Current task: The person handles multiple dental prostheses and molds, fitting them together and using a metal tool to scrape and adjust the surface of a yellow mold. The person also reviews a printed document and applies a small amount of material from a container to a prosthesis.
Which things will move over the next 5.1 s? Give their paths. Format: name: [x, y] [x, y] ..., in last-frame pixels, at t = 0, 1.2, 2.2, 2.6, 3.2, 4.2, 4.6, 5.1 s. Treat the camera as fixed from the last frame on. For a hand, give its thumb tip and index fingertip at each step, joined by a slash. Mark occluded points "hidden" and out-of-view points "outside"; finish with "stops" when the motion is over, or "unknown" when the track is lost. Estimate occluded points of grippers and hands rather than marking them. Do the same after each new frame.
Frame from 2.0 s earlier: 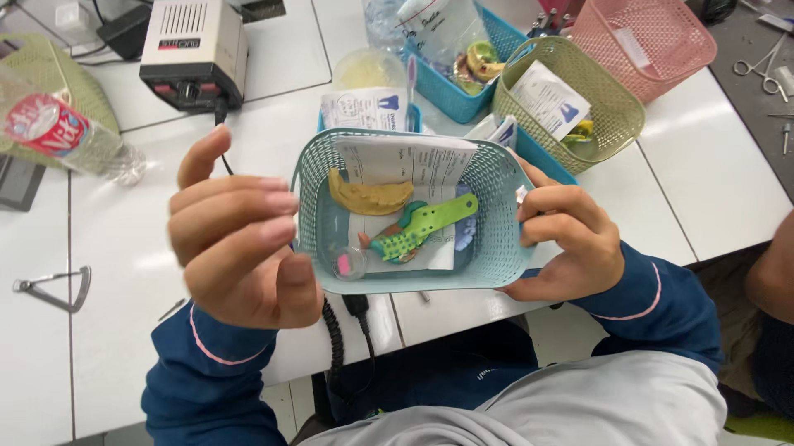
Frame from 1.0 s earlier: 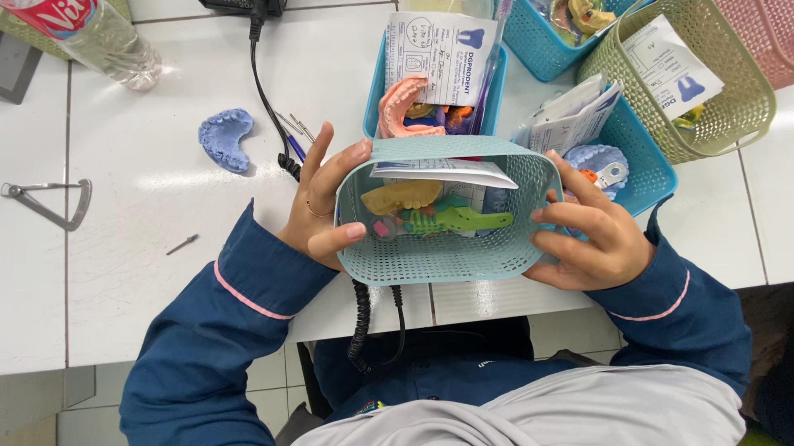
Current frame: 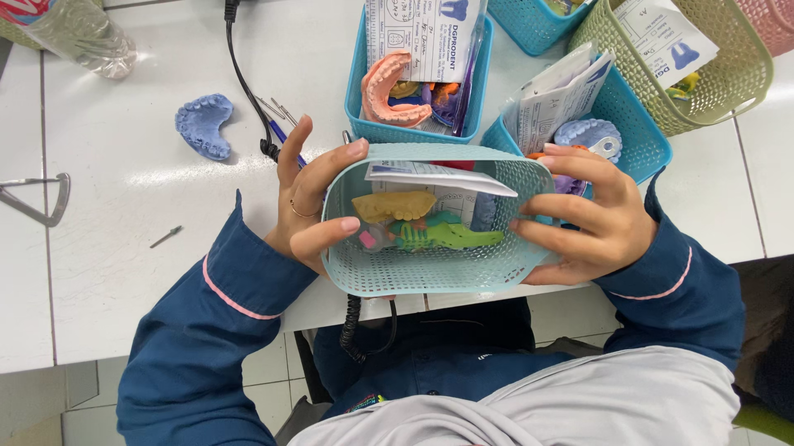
pale teal perforated basket: [437, 221] [454, 196] stops
green dental impression tray: [440, 235] [435, 206] [454, 201] [454, 204] [454, 202] [425, 165] [430, 162] [438, 166]
left hand: [402, 263]/[352, 221] [400, 256]/[375, 200] [401, 269]/[388, 213] [400, 270]/[387, 214] [402, 262]/[389, 218] [410, 266]/[389, 215] [410, 266]/[388, 217] [407, 262]/[399, 215]
right hand: [510, 266]/[516, 221] [486, 218]/[469, 200] [511, 193]/[488, 173] [511, 187]/[491, 171] [518, 182]/[499, 167] [480, 196]/[460, 171] [490, 190]/[480, 174] [488, 206]/[468, 188]

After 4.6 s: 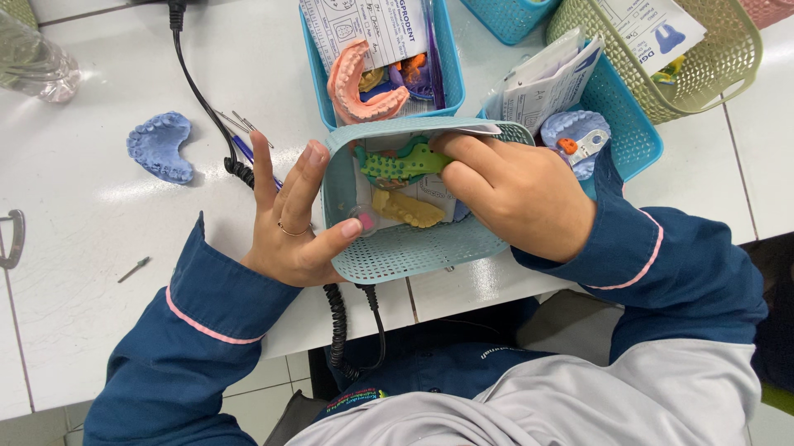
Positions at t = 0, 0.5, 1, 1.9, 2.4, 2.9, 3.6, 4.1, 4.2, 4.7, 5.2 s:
pale teal perforated basket: [422, 203] [420, 197] [424, 193] [418, 186] [420, 189] [449, 180] stops
green dental impression tray: [399, 164] [404, 166] [435, 179] stops
yellow dental mold: [407, 208] [407, 208] [404, 207] [396, 208] [397, 199] [396, 191] [423, 189] [376, 152] [374, 153] [378, 172] [379, 173]
left hand: [391, 269]/[359, 225] [388, 266]/[372, 220] [386, 271]/[365, 219] [390, 267]/[360, 210] [384, 250]/[356, 194] [388, 255]/[377, 208] [412, 211]/[415, 174] [385, 173]/[376, 128] [383, 176]/[376, 132] [388, 190]/[382, 153] [389, 192]/[384, 157]
right hand: [466, 187]/[455, 171] [465, 204]/[442, 188] [462, 220]/[450, 209] [457, 207]/[439, 196] [451, 200]/[442, 193] [455, 183]/[436, 185] [454, 178]/[440, 177] [456, 181]/[448, 165] [458, 185]/[453, 165] [461, 199]/[450, 152] [453, 192]/[433, 143]

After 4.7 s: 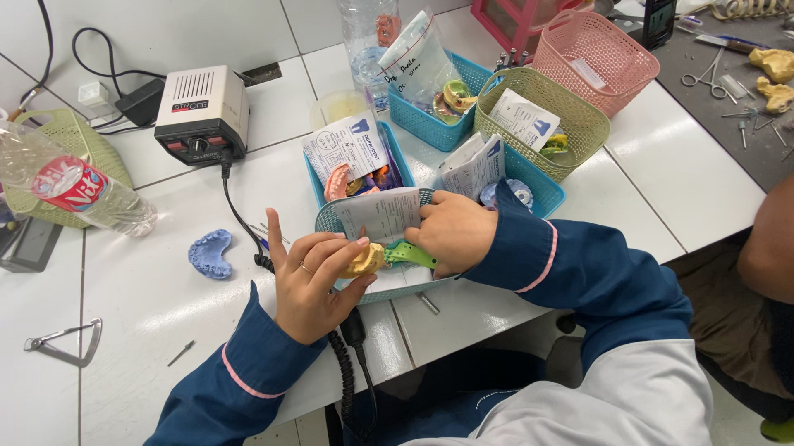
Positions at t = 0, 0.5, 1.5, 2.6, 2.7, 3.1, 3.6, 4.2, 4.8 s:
yellow dental mold: [363, 259] [366, 260] [379, 258] [397, 229] [400, 230] [413, 239] [419, 238] [404, 235] [402, 222]
blue dental mold: hidden hidden [450, 242] [444, 189] [445, 190] [443, 201] [450, 209] [449, 212] [446, 206]
left hand: [375, 275]/[365, 244] [377, 276]/[367, 247] [386, 275]/[379, 244] [415, 247]/[389, 219] [418, 249]/[390, 219] [428, 256]/[397, 226] [418, 256]/[396, 237] [419, 263]/[384, 198] [409, 238]/[380, 171]
right hand: [444, 277]/[427, 240] [433, 271]/[409, 234] [453, 258]/[417, 230] [456, 205]/[443, 173] [456, 206]/[450, 174] [456, 216]/[457, 186] [457, 233]/[463, 197] [457, 235]/[463, 202] [454, 229]/[460, 195]

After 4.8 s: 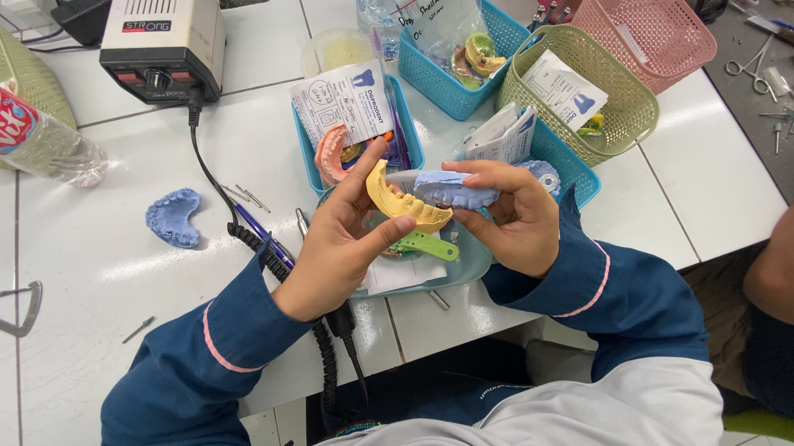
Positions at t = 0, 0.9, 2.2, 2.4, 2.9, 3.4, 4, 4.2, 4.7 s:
blue dental mold: [455, 190] [457, 166] [448, 215] [445, 220] [442, 204] [437, 205] stops
left hand: [411, 225]/[384, 140] [399, 226]/[382, 155] [396, 223]/[402, 170] [399, 226]/[406, 175] [413, 247]/[401, 170] stops
right hand: [460, 216]/[474, 180] [462, 188]/[482, 100] [452, 238]/[470, 221] [454, 242]/[468, 234] [457, 238]/[458, 168] [454, 237]/[455, 176] [454, 241]/[456, 178] [453, 237]/[455, 178] [449, 238]/[453, 186]

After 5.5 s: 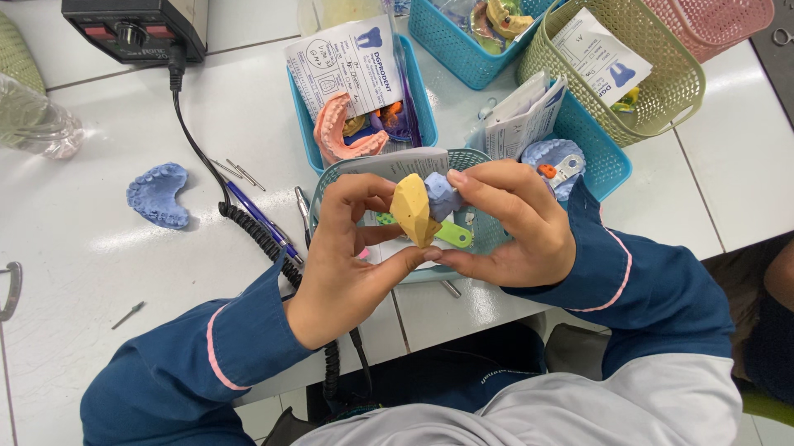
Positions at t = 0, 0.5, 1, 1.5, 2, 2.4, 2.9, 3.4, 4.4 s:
yellow dental mold: [413, 209] [409, 214] [401, 193] [394, 227] [382, 244] [389, 262] [398, 258] stops
blue dental mold: [442, 195] [433, 199] [455, 193] [442, 208] [425, 204] [431, 195] [459, 224] stops
folded printed paper form: [395, 165] [395, 165] [395, 165] [395, 165] [395, 165] [395, 165] [402, 181] [393, 178] [425, 152]
left hand: [433, 255]/[392, 190] [433, 258]/[396, 196] [421, 234]/[393, 168] [391, 267]/[405, 192] [382, 267]/[373, 226] [381, 266]/[375, 248] [400, 229]/[386, 205] [376, 178]/[361, 130] [389, 210]/[370, 110]
right hand: [436, 253]/[455, 178] [440, 259]/[446, 179] [453, 222]/[469, 170] [461, 223]/[458, 200] [449, 221]/[460, 203] [439, 210]/[445, 183] [434, 172]/[434, 155] [446, 156]/[452, 145] [520, 109]/[534, 102]

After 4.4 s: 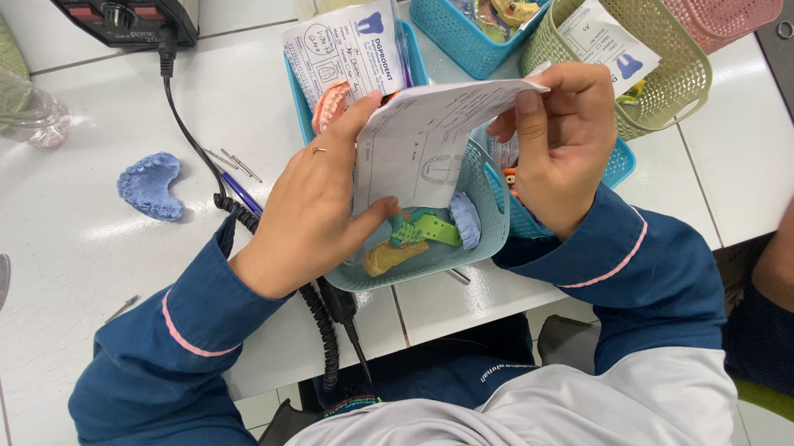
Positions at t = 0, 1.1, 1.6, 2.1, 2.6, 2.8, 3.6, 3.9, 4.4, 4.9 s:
folded printed paper form: [428, 142] [424, 111] [430, 120] [433, 125] [433, 124] [436, 109] [423, 219] [411, 218] [397, 228] [402, 231]
left hand: [390, 202]/[372, 98] [377, 166]/[389, 144] [382, 172]/[395, 150] [378, 170]/[391, 151] [374, 163]/[387, 144] [361, 159]/[375, 135] [363, 220]/[392, 199] [343, 218]/[372, 200] [328, 238]/[369, 209] [347, 266]/[379, 212]
right hand: [526, 99]/[540, 92] [528, 113]/[548, 107] [539, 112]/[559, 109] [538, 110]/[560, 111] [544, 113]/[568, 109] [545, 112]/[567, 110] [460, 234]/[439, 219] [448, 246]/[442, 235] [419, 303]/[432, 277] [515, 51]/[473, 7]

